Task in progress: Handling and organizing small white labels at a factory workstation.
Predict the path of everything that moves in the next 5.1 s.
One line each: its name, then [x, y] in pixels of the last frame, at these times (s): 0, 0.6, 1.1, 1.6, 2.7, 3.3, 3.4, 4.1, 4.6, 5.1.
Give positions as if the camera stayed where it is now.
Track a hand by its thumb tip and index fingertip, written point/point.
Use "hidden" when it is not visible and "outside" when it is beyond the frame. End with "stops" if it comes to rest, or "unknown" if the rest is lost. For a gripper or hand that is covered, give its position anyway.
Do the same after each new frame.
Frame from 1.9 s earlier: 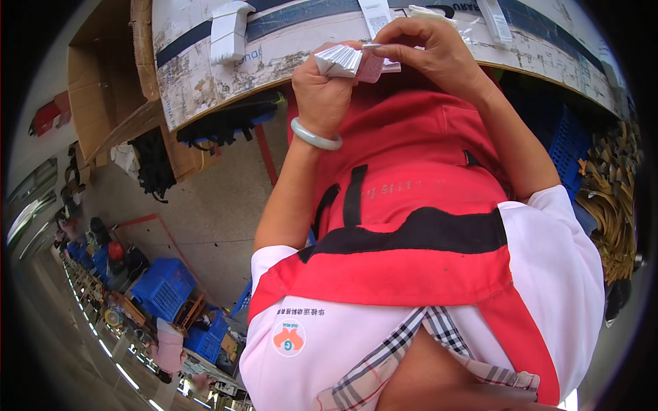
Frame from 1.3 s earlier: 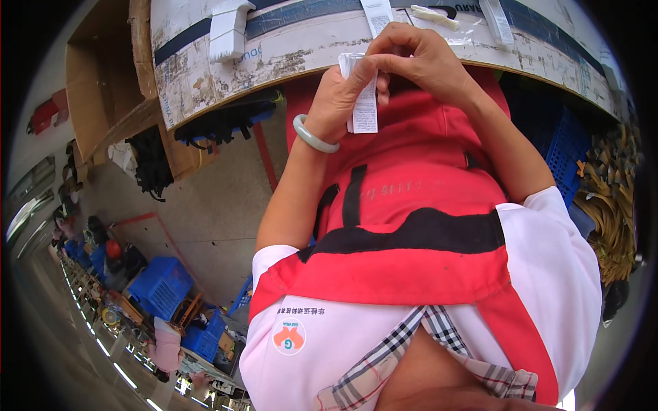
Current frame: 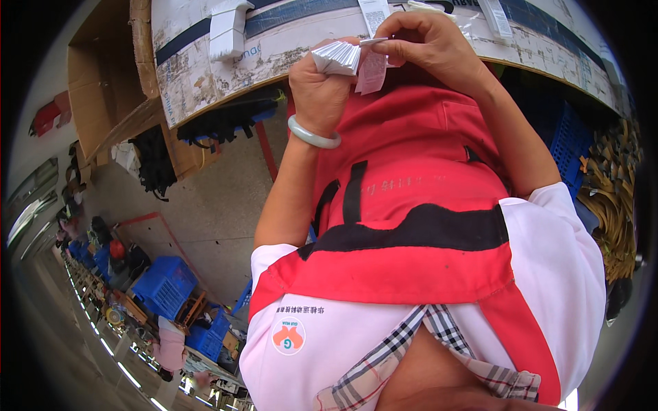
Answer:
bundle of folded white labels: [336, 59] [355, 89] [363, 75] [363, 73] [335, 52] [335, 64] [338, 64] [336, 57] [336, 63] [340, 65]
white printed label: [371, 67] [369, 101] hidden hidden hidden hidden hidden hidden hidden hidden
white printed label: hidden hidden hidden [378, 27] [378, 27] [378, 27] [377, 24] [367, 63] [370, 67] [381, 104]
left hand: [358, 58]/[359, 46] [361, 59]/[386, 80] [381, 79]/[385, 91] [386, 75]/[395, 81] [356, 49]/[360, 43] [356, 60]/[361, 57] [358, 63]/[365, 59] [357, 56]/[355, 42] [362, 58]/[359, 49] [360, 54]/[375, 66]
right hand: [379, 46]/[374, 45] [372, 64]/[368, 61] [372, 69]/[373, 59] outside [396, 2]/outside [393, 7]/[396, 3] [373, 3]/outside [377, 43]/[369, 36] [380, 51]/[375, 44] [385, 74]/[384, 75]

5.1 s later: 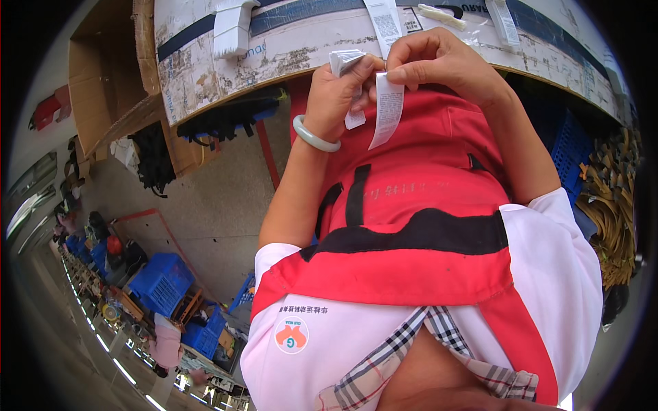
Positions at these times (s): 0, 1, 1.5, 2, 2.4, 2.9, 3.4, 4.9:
bundle of folded white labels: [347, 67] [343, 57] [344, 63] [356, 69] [344, 55] [344, 58] [359, 77] [364, 86]
white printed label: [385, 23] [377, 64] [392, 98] hidden hidden hidden hidden hidden
white printed label: hidden hidden [383, 22] [386, 29] [371, 55] [376, 65] [369, 105] hidden
left hand: [368, 57]/[382, 69] [364, 55]/[363, 43] [368, 59]/[376, 64] [372, 55]/[387, 65] [361, 47]/[354, 35] [370, 57]/[365, 47] [376, 63]/[389, 73] [383, 83]/[389, 83]
right hand: [393, 78]/[391, 79] [388, 45]/[380, 39] [391, 69]/[393, 72] [382, 6]/outside [374, 43]/[367, 33] [382, 47]/[382, 48] [381, 60]/[378, 59] [385, 69]/[382, 64]

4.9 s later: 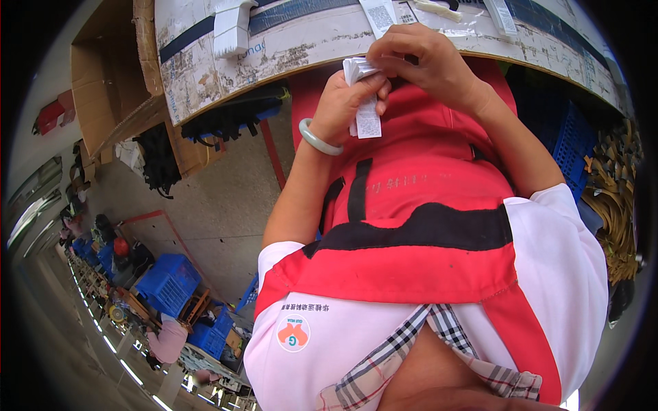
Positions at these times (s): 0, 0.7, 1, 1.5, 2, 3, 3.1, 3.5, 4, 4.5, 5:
bundle of folded white labels: [362, 80] [369, 84] [369, 85] [366, 85] [369, 89] [374, 98] [374, 96] [373, 94] [377, 99] [341, 55] outside
left hand: [381, 77]/[387, 76] [389, 83]/[395, 84] [391, 83]/[392, 87] [386, 80]/[393, 82] [390, 86]/[392, 92] [395, 92]/[405, 103] [393, 91]/[402, 101] [392, 96]/[395, 102] [396, 100]/[401, 111] [362, 54]/[369, 50] outside
right hand: [382, 62]/[378, 57] [382, 63]/[384, 59] [381, 66]/[383, 60] [389, 71]/[387, 65] [388, 76]/[387, 69] [388, 82]/[382, 79] [387, 80]/[379, 72] [387, 102]/[373, 73] [412, 34]/[413, 26] [416, 16]/[409, 4] outside

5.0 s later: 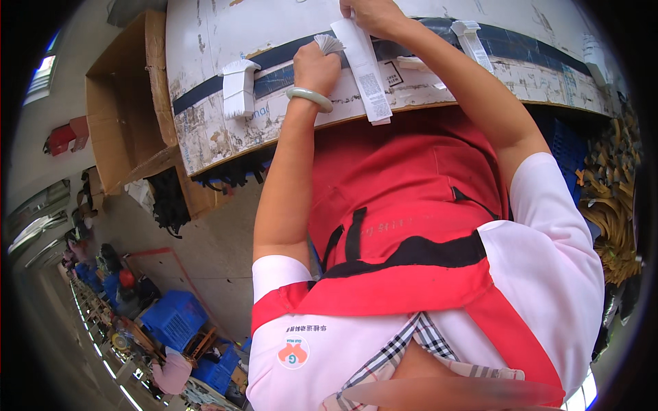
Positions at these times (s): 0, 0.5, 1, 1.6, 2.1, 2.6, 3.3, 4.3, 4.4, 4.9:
bundle of folded white labels: [328, 44] [347, 98] [338, 110] [337, 122] [338, 128] [341, 126] [358, 139] [365, 157] stops
white printed label: [362, 68] [365, 72] [367, 75] [364, 127] [369, 128] [368, 158] [367, 160] hidden hidden hidden
left hand: [330, 56]/[337, 50] [344, 102]/[349, 98] [346, 116]/[357, 102] [354, 125]/[355, 111] [357, 127]/[357, 117] [357, 117]/[373, 122] [372, 131]/[379, 135] [383, 151]/[385, 153] stops
right hand: [352, 13]/[350, 13] [399, 82]/[392, 78] [370, 73]/[364, 63] [374, 115]/[369, 108] [375, 120]/[374, 114] [372, 136]/[373, 135] [376, 125]/[373, 119] [377, 142]/[377, 138] [380, 145]/[380, 141] [378, 147]/[381, 143]

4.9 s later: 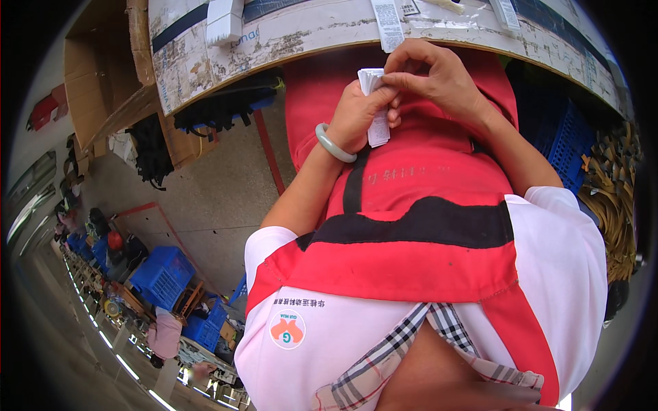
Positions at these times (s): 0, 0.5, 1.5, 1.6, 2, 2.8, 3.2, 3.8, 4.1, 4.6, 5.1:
bundle of folded white labels: [373, 90] [385, 91] [334, 35] [339, 39] [337, 44] [341, 50] [353, 56] [340, 34] [340, 41] [347, 48] [351, 51]
white printed label: [387, 23] [387, 23] [364, 34] [372, 41] [374, 41] [393, 90] [368, 85] hidden hidden hidden hidden
white printed label: hidden hidden hidden hidden hidden [381, 8] [384, 12] [375, 31] [376, 41] [380, 47] [386, 76]
left hand: [394, 85]/[395, 90] [406, 96]/[405, 107] [357, 40]/[356, 29] [362, 43]/[359, 32] [369, 41]/[363, 31] [363, 41]/[373, 46] [370, 47]/[384, 51] [351, 38]/[360, 23] [360, 46]/[361, 30] [362, 54]/[364, 36] [370, 53]/[375, 45]
right hand: [390, 77]/[394, 74] [396, 84]/[397, 80] [382, 20]/[375, 12] [384, 26]/[378, 17] [386, 30]/[380, 25] [384, 55]/[382, 59] [386, 5]/outside [387, 21]/[377, 11] [388, 32]/[382, 25] [387, 41]/[382, 34] [393, 56]/[394, 58]

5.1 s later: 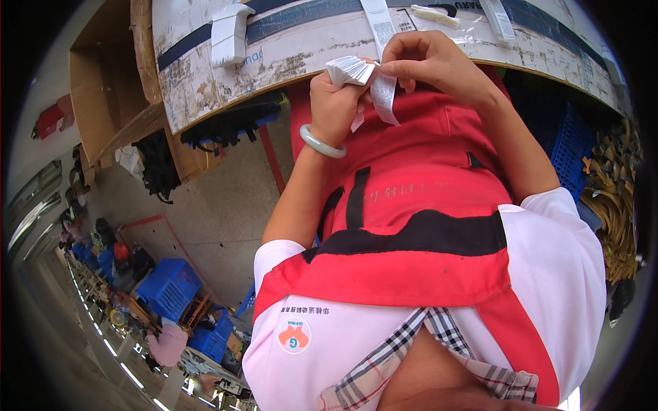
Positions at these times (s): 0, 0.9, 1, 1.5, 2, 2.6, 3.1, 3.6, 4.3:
bundle of folded white labels: [350, 72] [360, 103] [361, 104] [377, 105] stops
left hand: [368, 74]/[372, 65] [378, 95]/[385, 96] [377, 94]/[384, 98] [397, 105]/[404, 115] [398, 106]/[400, 112] [399, 111]/[398, 118] [398, 116]/[395, 119] [394, 122]/[396, 120] [397, 113]/[395, 116]
right hand: [389, 77]/[391, 79] [377, 123]/[360, 83] [380, 121]/[362, 82] [383, 84]/[382, 86] [396, 99]/[394, 94] [399, 101]/[394, 96] [398, 106]/[392, 96] [395, 106]/[393, 98] [398, 101]/[396, 95]

